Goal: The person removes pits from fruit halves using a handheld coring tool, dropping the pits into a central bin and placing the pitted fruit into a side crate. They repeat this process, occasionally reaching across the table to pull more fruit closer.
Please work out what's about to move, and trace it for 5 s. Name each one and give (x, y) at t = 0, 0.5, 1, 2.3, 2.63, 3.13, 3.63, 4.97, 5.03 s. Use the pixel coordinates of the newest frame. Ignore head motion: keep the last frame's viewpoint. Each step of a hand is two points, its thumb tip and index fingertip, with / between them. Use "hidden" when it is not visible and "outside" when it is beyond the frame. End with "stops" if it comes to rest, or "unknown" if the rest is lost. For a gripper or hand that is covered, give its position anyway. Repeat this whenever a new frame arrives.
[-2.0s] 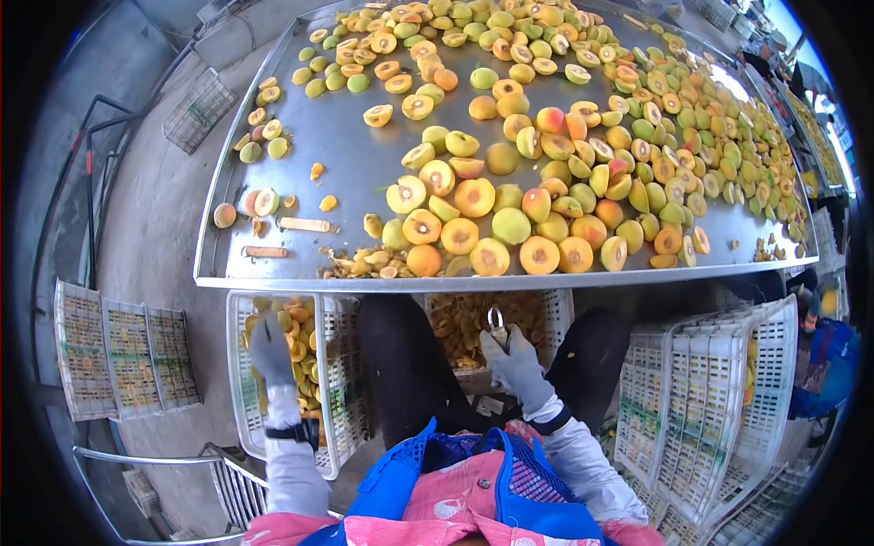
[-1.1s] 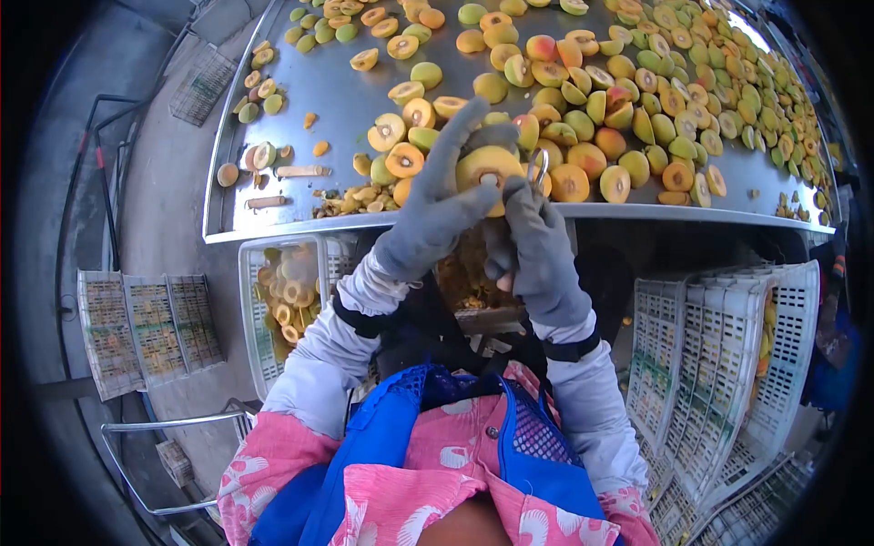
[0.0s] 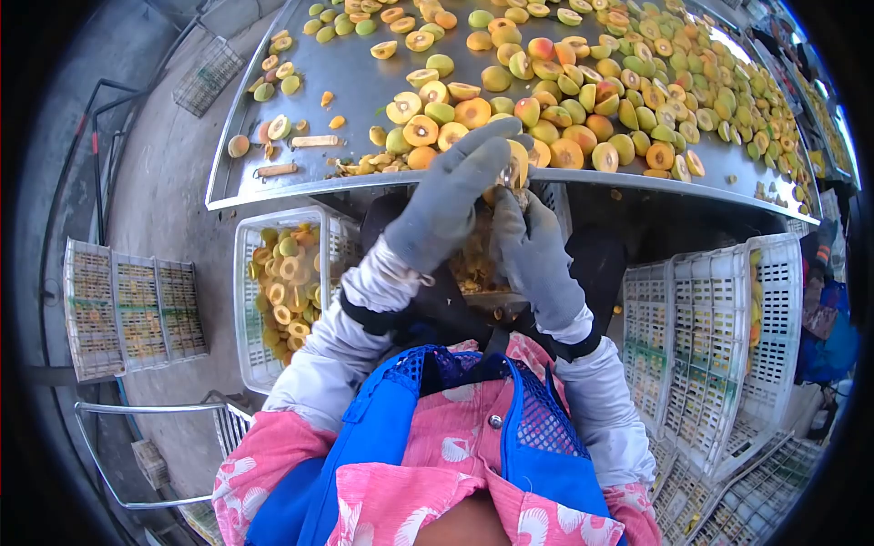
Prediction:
metal loop coring tool: (511, 186) (508, 194) (518, 196) (533, 216) (522, 258) (520, 244) (556, 214) (490, 253) (493, 253)
yellow peach half: (511, 164) (514, 174) (527, 186) hidden hidden hidden hidden hidden hidden
orange peach half: hidden hidden hidden hidden hidden hidden (502, 207) (494, 228) (495, 224)
left hand: (494, 150)/(516, 130) (509, 138)/(527, 154) (523, 155)/(538, 171) (477, 40)/(475, 30) (504, 42)/(502, 35) (453, 76)/(458, 73) (499, 205)/(501, 174) (477, 200)/(502, 195) (482, 196)/(505, 198)
right hand: (492, 198)/(493, 206) (509, 189)/(499, 247) (523, 201)/(509, 251) (528, 226)/(538, 213) (524, 246)/(520, 258) (516, 254)/(517, 262) (514, 236)/(511, 224) (473, 256)/(469, 263) (477, 257)/(470, 272)

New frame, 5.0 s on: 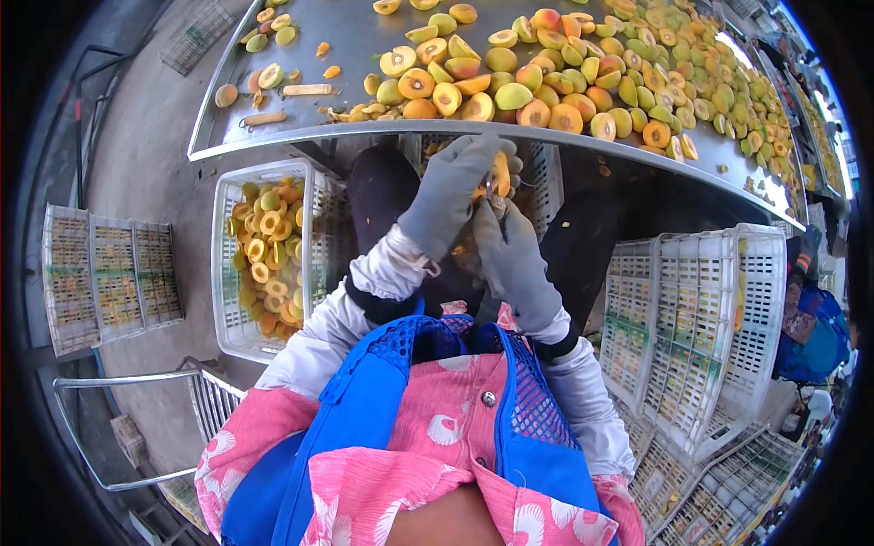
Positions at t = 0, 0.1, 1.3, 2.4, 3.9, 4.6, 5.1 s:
metal loop coring tool: (493, 199) (495, 200) (495, 191) (538, 213) (546, 156) (529, 170) (530, 178)
orange peach half: hidden hidden hidden hidden (548, 130) (532, 145) (536, 163)
left hand: (485, 143)/(508, 143) (489, 140)/(510, 147) (496, 144)/(517, 172) (556, 26)/(556, 2) (518, 88)/(561, 108) (528, 110)/(546, 130) (533, 120)/(551, 155)
right hand: (477, 200)/(470, 209) (480, 202)/(470, 220) (498, 195)/(488, 225) (532, 217)/(521, 236) (528, 171)/(529, 174) (525, 176)/(508, 213) (534, 183)/(509, 222)

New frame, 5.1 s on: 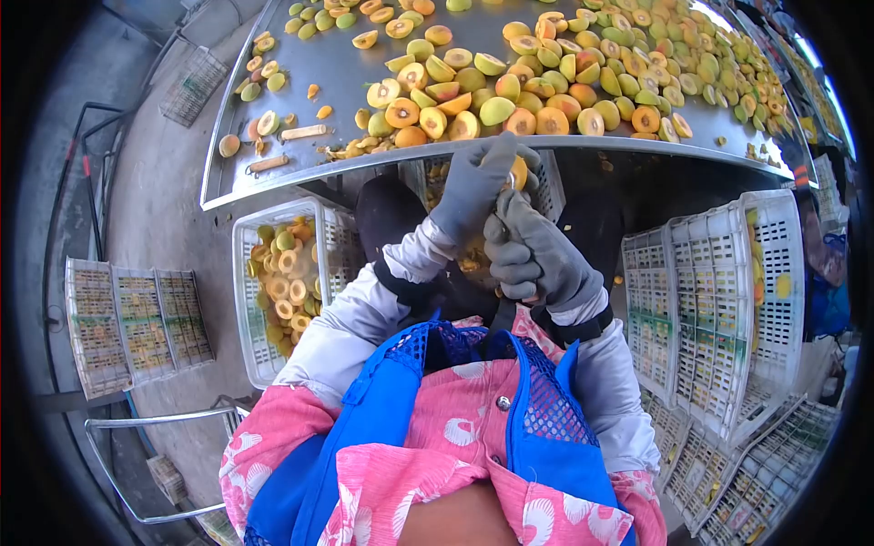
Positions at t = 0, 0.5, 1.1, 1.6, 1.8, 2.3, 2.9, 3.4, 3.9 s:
metal loop coring tool: (509, 188) (496, 185) (529, 211) (501, 136) (488, 144) (482, 160) (475, 187) (468, 187) (462, 182)
yellow peach half: hidden hidden hidden (465, 97) (477, 130) (473, 142) (473, 156) (478, 161) (477, 168)
left hand: (505, 131)/(533, 161) (301, 225)/(291, 223) (459, 74)/(431, 52) (462, 102)/(468, 69) (473, 115)/(470, 97) (434, 118)/(460, 112) (451, 127)/(456, 120) (461, 123)/(475, 138) (468, 142)/(488, 150)
right hand: (515, 192)/(496, 233) (501, 189)/(490, 222) (531, 215)/(515, 242) (491, 157)/(497, 169) (480, 168)/(490, 178) (470, 179)/(477, 177) (456, 197)/(454, 209) (468, 183)/(458, 237) (466, 185)/(461, 234)

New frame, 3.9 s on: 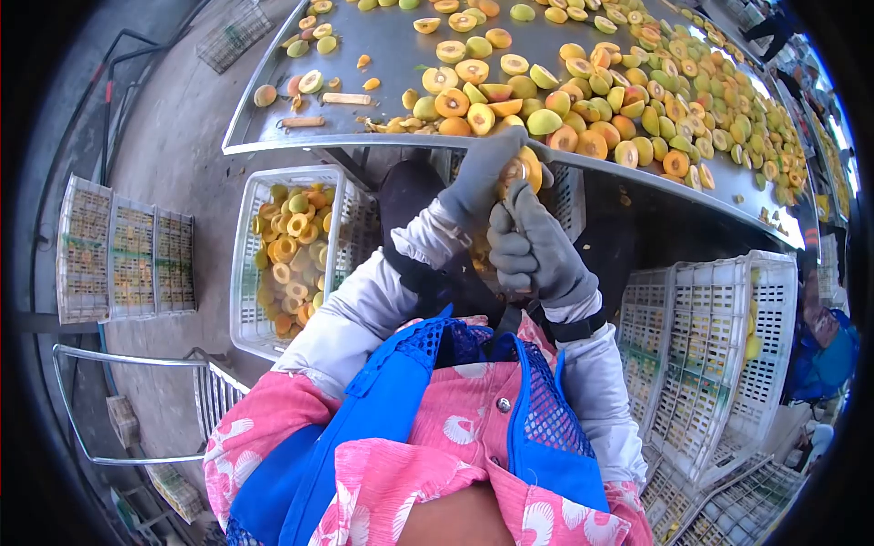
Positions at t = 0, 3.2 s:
left hand: (524, 143)/(539, 155) (479, 191)/(467, 145)
right hand: (520, 182)/(506, 227) (608, 143)/(614, 146)

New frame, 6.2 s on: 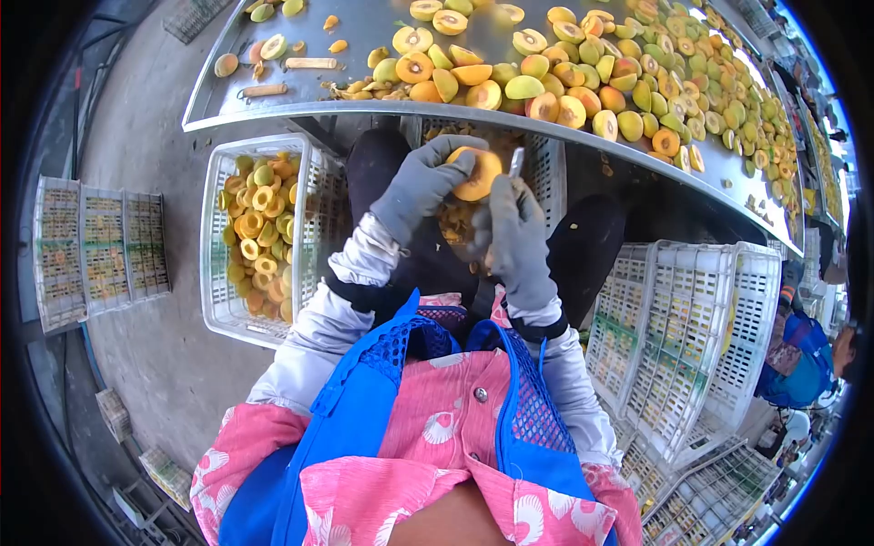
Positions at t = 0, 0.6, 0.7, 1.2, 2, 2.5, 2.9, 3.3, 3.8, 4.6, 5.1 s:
metal loop coring tool: (516, 168) (480, 200) (483, 199) (484, 201) (483, 202) (482, 202) (485, 199) (490, 181) (532, 194) (504, 149) (508, 174)
orange-yellow peach half: (474, 173) (467, 181) (471, 180) (485, 180) (490, 166) (490, 193) (472, 183) hidden hidden hidden hidden
yellow-green peach half: (412, 40) (412, 40) (412, 40) (412, 40) (412, 40) (412, 40) (412, 40) (412, 40) (419, 41) (505, 126) (511, 137)
left hand: (473, 152)/(483, 147) (447, 139)/(485, 151) (450, 140)/(488, 147) (458, 147)/(497, 147) (512, 154)/(501, 159) (476, 151)/(511, 176) (450, 144)/(488, 164) (264, 212)/(257, 211) (425, 42)/(408, 26) (488, 81)/(515, 90) (510, 103)/(523, 107)
right hand: (493, 180)/(482, 195) (471, 215)/(480, 213) (472, 215)/(482, 212) (469, 215)/(477, 213) (484, 216)/(472, 250) (478, 214)/(472, 253) (486, 205)/(478, 247) (487, 184)/(476, 217) (530, 198)/(515, 225) (479, 166)/(482, 174) (481, 176)/(483, 185)

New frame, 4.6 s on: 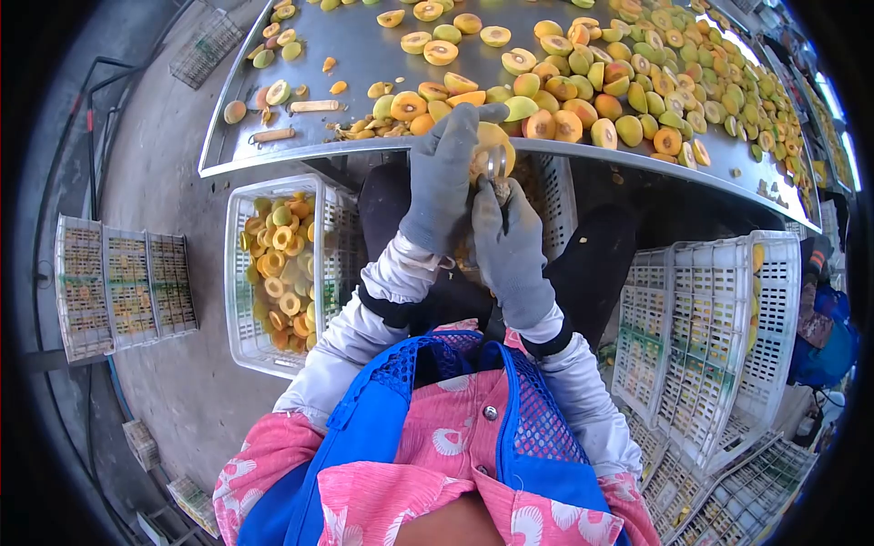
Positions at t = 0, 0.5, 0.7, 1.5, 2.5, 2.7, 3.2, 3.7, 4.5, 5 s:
metal loop coring tool: (496, 173) (502, 197) (509, 188) (502, 210) (473, 209) (479, 186) (475, 161) (455, 167) (475, 200) (493, 207)
yellow-green peach half: (489, 152) (496, 162) (514, 158) (502, 173) (310, 221) hidden hidden hidden hidden hidden
orange peach half: (408, 106) (408, 106) (408, 106) (408, 106) (408, 106) (408, 106) (406, 96) (445, 141) (456, 166) (499, 187)
left hand: (467, 111)/(497, 114) (491, 129)/(506, 130) (488, 119)/(515, 118) (509, 138)/(513, 151) (297, 207)/(290, 204) (288, 193)/(282, 188) (403, 88)/(407, 80) (420, 116)/(457, 119) (457, 142)/(474, 154) (489, 138)/(508, 168)
right hand: (472, 193)/(478, 201) (476, 202)/(480, 211) (483, 200)/(498, 198) (492, 207)/(481, 256) (473, 216)/(484, 225) (478, 197)/(496, 198) (466, 175)/(470, 187) (440, 186)/(454, 190) (460, 216)/(457, 230) (487, 210)/(481, 256)

